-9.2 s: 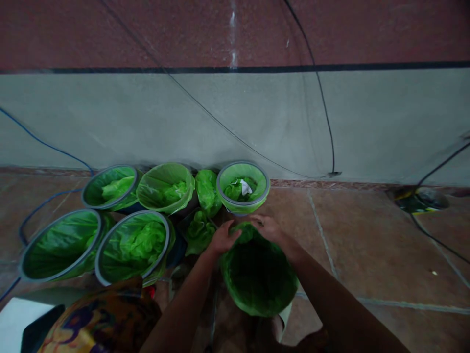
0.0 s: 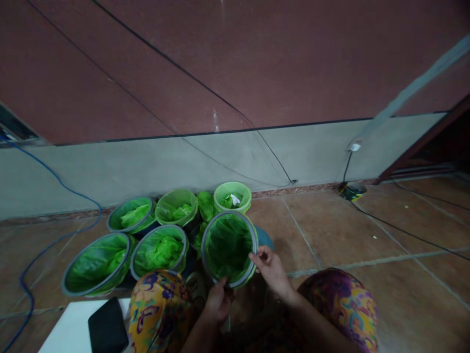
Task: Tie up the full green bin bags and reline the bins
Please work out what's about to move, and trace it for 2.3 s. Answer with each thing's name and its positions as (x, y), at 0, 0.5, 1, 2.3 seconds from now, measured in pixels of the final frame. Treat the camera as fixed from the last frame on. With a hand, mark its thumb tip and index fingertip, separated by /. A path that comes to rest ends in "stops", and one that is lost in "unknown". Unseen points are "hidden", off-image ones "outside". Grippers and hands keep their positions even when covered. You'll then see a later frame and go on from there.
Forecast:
blue plastic bin: (235, 250) (232, 254) (235, 259) (253, 283)
green bin liner: (229, 248) (229, 253) (234, 259) (255, 291)
grey bin rim ring: (229, 248) (229, 254) (234, 260) (255, 291)
left hand: (230, 275)/(230, 273) (227, 282)/(225, 281) (223, 280)/(223, 280) (220, 274)/(225, 262)
right hand: (251, 252)/(258, 255) (262, 242)/(262, 240) (270, 238)/(269, 237) unknown

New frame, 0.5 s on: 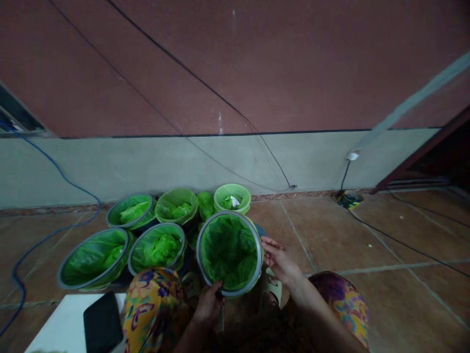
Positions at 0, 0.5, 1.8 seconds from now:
blue plastic bin: (232, 253) (235, 257) (252, 282)
green bin liner: (229, 252) (234, 257) (253, 290)
grey bin rim ring: (229, 253) (234, 258) (253, 290)
left hand: (225, 282)/(222, 281) (221, 280)/(221, 279) (219, 273)/(224, 262)

